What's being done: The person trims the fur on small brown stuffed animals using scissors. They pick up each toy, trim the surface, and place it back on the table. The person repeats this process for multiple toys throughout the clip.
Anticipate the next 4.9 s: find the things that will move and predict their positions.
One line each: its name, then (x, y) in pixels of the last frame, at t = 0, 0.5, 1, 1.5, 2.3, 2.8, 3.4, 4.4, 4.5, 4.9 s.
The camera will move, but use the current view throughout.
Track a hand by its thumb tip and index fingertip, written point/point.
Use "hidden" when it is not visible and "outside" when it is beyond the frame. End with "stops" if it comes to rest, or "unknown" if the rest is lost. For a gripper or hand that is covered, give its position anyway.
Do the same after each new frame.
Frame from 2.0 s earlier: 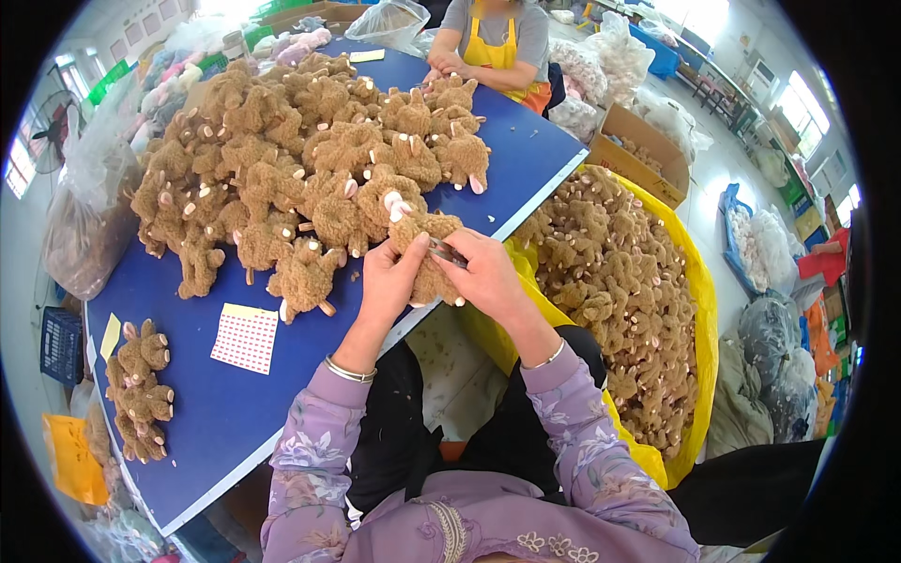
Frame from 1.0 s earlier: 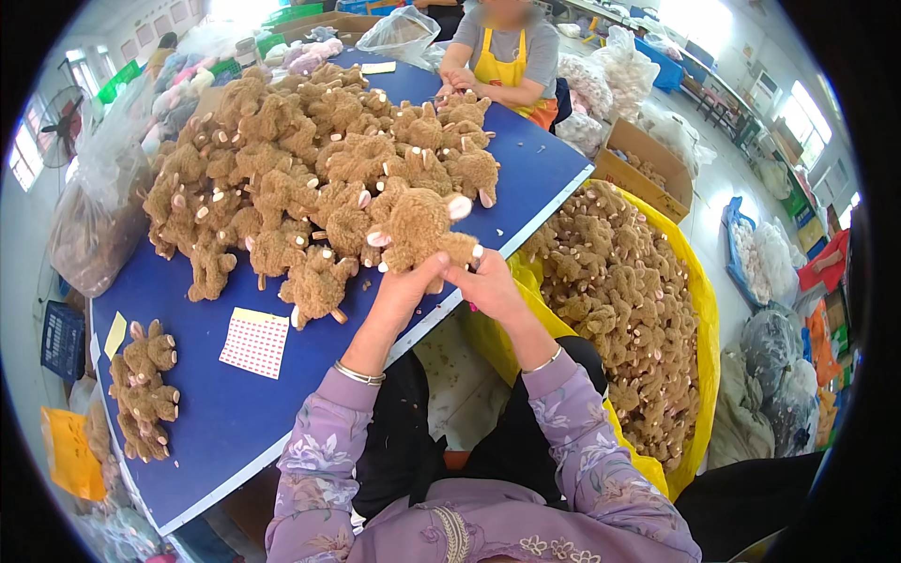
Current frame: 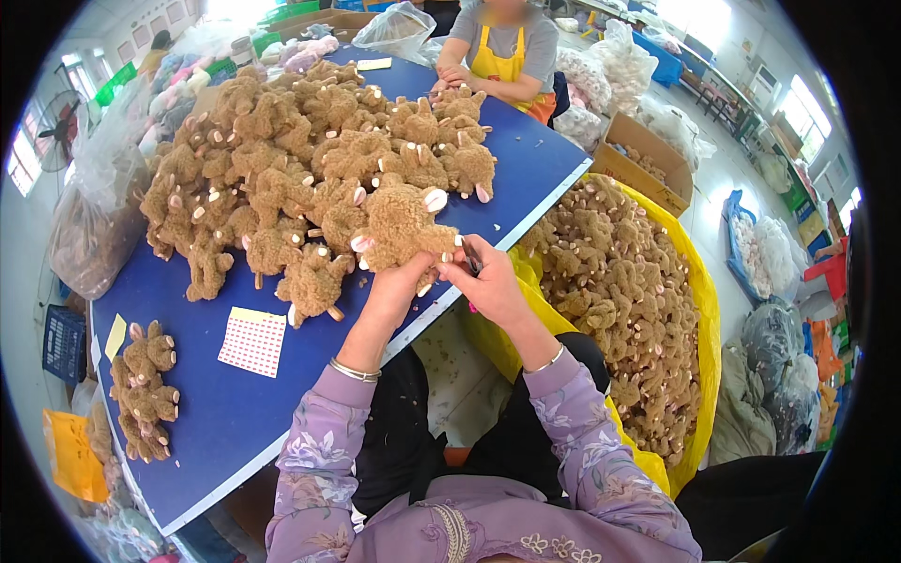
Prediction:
brown plush toy: (404, 228) (398, 231) (400, 225) (380, 228) (386, 231) (385, 231) (393, 231) stops
small scissors with pink tassel: (472, 260) (468, 259) (465, 264) (448, 262) (456, 265) (458, 258) (460, 253) (453, 262) stops
left hand: (429, 255)/(435, 254) (424, 249)/(432, 253) (425, 249)/(437, 255) (405, 232)/(409, 224) (416, 238)/(423, 242) (411, 237)/(419, 241) (420, 239)/(427, 244) (426, 246)/(423, 234) (427, 250)/(424, 237) (428, 247)/(431, 242)
right hand: (442, 267)/(453, 261) (436, 262)/(443, 252) (437, 261)/(439, 249) (420, 265)/(426, 271) (430, 261)/(434, 248) (440, 251)/(444, 248) (438, 252)/(446, 253) (446, 270)/(466, 279) stops

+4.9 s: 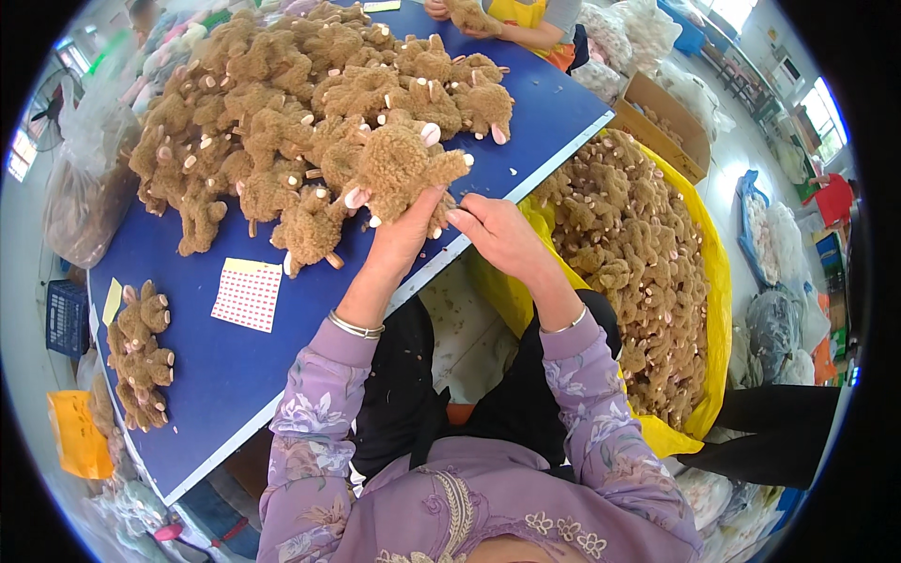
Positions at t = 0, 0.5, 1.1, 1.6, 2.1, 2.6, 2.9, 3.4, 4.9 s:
brown plush toy: (403, 173) (441, 188) (437, 199) (455, 201) (484, 193) (472, 207) (472, 212) (477, 227) (198, 257)
small scissors with pink tassel: (460, 211) (499, 185) (513, 171) (509, 172) (541, 166) (517, 174) (513, 177) (505, 180) (310, 331)
sheet of red arrow stickers: (248, 294) (248, 294) (248, 294) (248, 294) (248, 294) (248, 294) (248, 294) (248, 294) (267, 319)
left hand: (438, 188)/(441, 184) (473, 214)/(472, 194) (434, 183)/(436, 165) (396, 169)/(435, 170) (471, 222)/(470, 233) (465, 205)/(467, 189) (470, 229)/(477, 205) (466, 252)/(476, 227) (181, 264)/(191, 241)
right hand: (454, 212)/(471, 222) (477, 191)/(476, 195) (489, 171)/(485, 170) (484, 169)/(468, 166) (517, 160)/(501, 156) (492, 169)/(479, 175) (487, 172)/(476, 180) (479, 178)/(467, 184) (301, 297)/(303, 289)

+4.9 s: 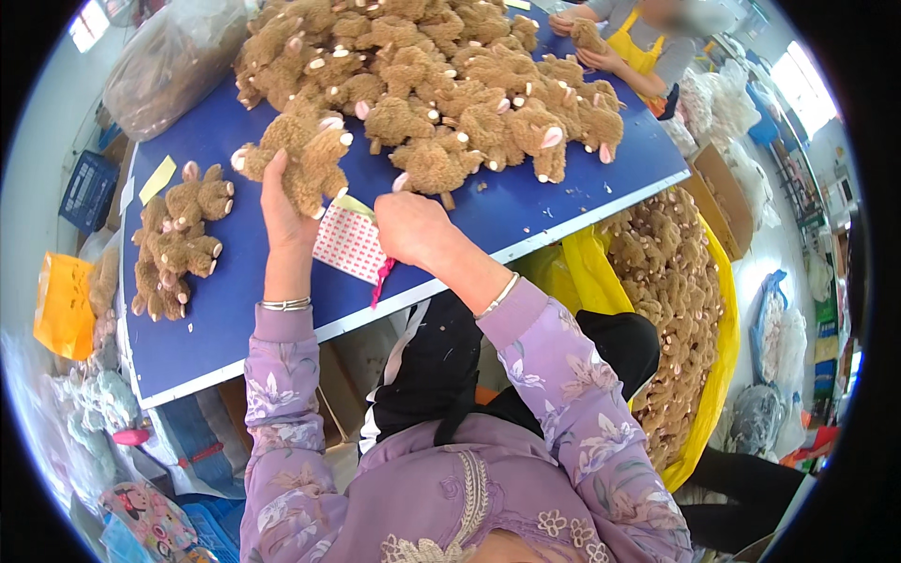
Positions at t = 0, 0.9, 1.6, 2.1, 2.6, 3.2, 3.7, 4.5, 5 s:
brown plush toy: (300, 155) (544, 274) (546, 269) (552, 274) (551, 273) (551, 271) (552, 271) (534, 268) (284, 262)
small scissors with pink tassel: (386, 267) (608, 250) (606, 230) (595, 233) (594, 232) (595, 232) (608, 236) (630, 238) (613, 240)
sheet of red arrow stickers: (352, 241) (573, 214) (569, 210) (563, 210) (561, 207) (560, 202) (561, 206) (537, 208) (337, 232)
left hand: (280, 154)/(296, 137) (525, 288)/(548, 271) (528, 286)/(553, 261) (533, 285)/(551, 264) (533, 285)/(540, 263) (531, 285)/(537, 263) (534, 286)/(539, 263) (514, 284)/(537, 251) (295, 278)/(290, 239)
right hand: (390, 231)/(392, 226) (589, 251)/(595, 244) (588, 237)/(586, 219) (586, 237)/(585, 225) (583, 234)/(586, 220) (586, 233)/(589, 222) (593, 238)/(598, 237) (611, 235)/(613, 238) (592, 243)/(596, 247)

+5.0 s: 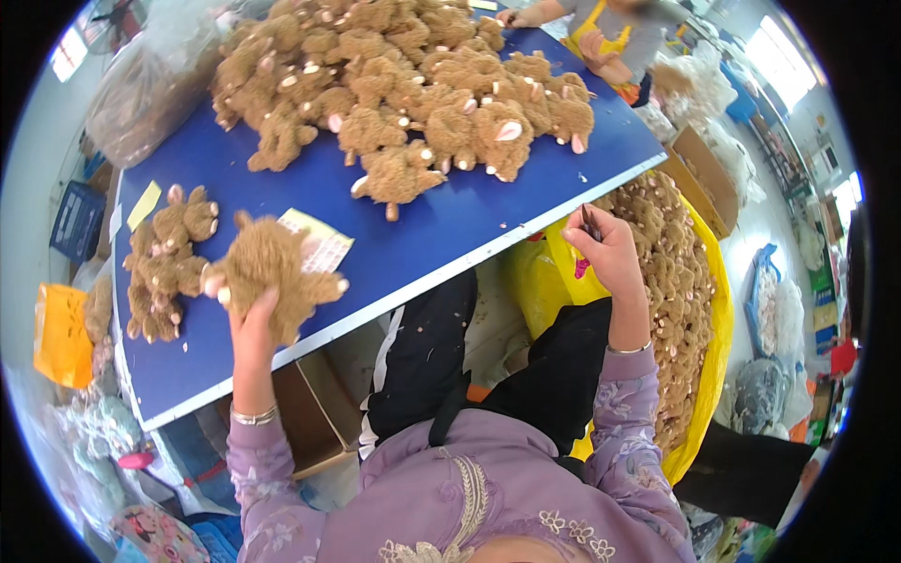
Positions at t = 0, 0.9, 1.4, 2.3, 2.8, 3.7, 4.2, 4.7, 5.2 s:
brown plush toy: (270, 274) (521, 251) (540, 253) (561, 251) (555, 247) (490, 240) (132, 161) (155, 209) (155, 209)
brown plush toy: (398, 175) (398, 175) (398, 175) (398, 175) (398, 175) (398, 175) (398, 175) (398, 175) (482, 178)
small scissors with pink tassel: (590, 228) (560, 250) (627, 248) (587, 289) (565, 310) (531, 293) (566, 270) (585, 244) (567, 179)
small arrow sticker: hidden hidden (543, 260) (559, 261) (567, 262) (503, 260) hidden hidden hidden
left hand: (282, 289)/(275, 253) (516, 229)/(531, 236) (531, 225)/(548, 234) (561, 246)/(565, 240) (553, 233)/(562, 229) (487, 238)/(487, 215) (137, 152)/(135, 167) (222, 126)/(221, 131) (489, 198)/(490, 156)
right hand: (569, 233)/(573, 237) (543, 269)/(550, 265) (596, 244)/(606, 251) (569, 263)/(569, 244) (593, 265)/(574, 244) (523, 253)/(518, 240) (547, 272)/(547, 276) (569, 240)/(558, 251) (556, 178)/(548, 192)

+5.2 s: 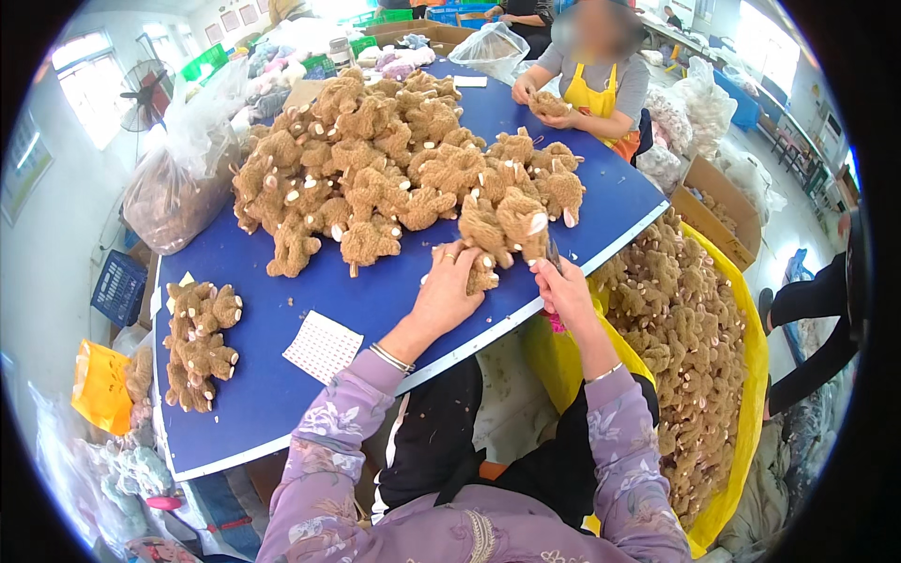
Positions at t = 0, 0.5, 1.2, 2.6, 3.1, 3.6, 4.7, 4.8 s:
brown plush toy: (473, 270) (490, 277) (492, 295) (472, 296) (478, 311) (494, 276) stops
small scissors with pink tassel: (553, 259) (558, 274) (536, 275) hidden hidden (537, 271) stops
left hand: (478, 290)/(474, 250) (470, 255)/(476, 258) (481, 262)/(482, 272) (455, 257)/(460, 263) (478, 281)/(478, 263) (475, 266)/(478, 255) (502, 287)/(503, 264) (504, 290)/(506, 265)
right hand: (541, 260)/(537, 275) (538, 276)/(536, 281) (513, 279)/(512, 274) (500, 273)/(504, 268) (506, 275)/(509, 273) (518, 271)/(515, 265) (513, 281)/(512, 277) (512, 282)/(513, 279)

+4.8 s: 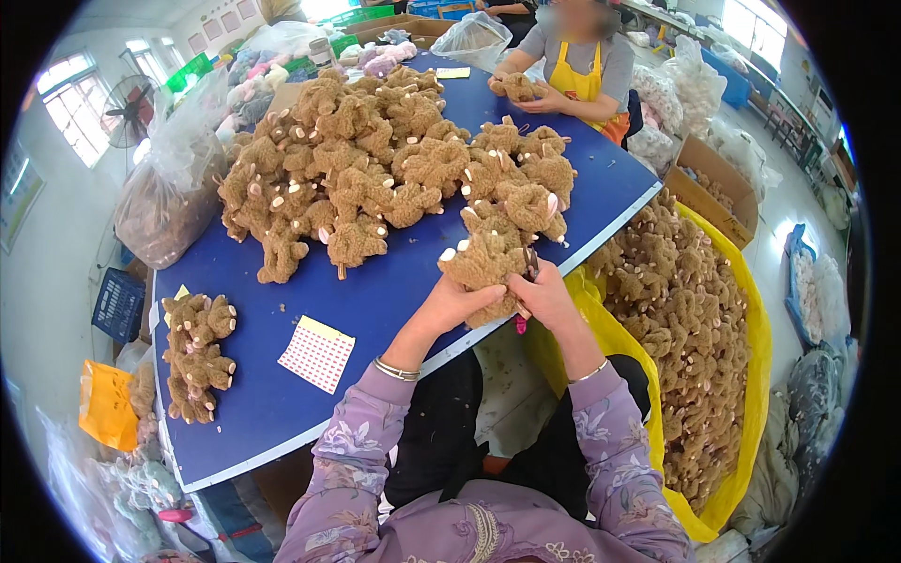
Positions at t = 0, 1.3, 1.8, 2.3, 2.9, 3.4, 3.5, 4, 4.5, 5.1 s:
brown plush toy: (486, 272) (469, 251) (474, 254) (480, 248) (527, 289) (515, 277) (508, 273) (507, 293) (507, 283) (507, 286)
small scissors with pink tassel: (532, 265) (566, 241) (561, 259) (562, 269) (570, 253) (560, 253) (549, 251) (538, 249) (547, 248) (546, 248)
left hand: (496, 284)/(497, 258) (463, 249)/(466, 239) (460, 248)/(471, 237) (468, 254)/(475, 244) (478, 266)/(480, 245) (505, 286)/(501, 263) (501, 280)/(498, 258) (508, 321)/(520, 289) (511, 299)/(516, 265) (508, 309)/(515, 274)
right hand: (503, 275)/(504, 272) (540, 241)/(540, 235) (544, 248)/(535, 248) (540, 263)/(541, 253) (545, 259)/(542, 255) (536, 247)/(527, 243) (524, 267)/(517, 259) (514, 257)/(503, 251) (518, 251)/(512, 238) (517, 250)/(516, 249)

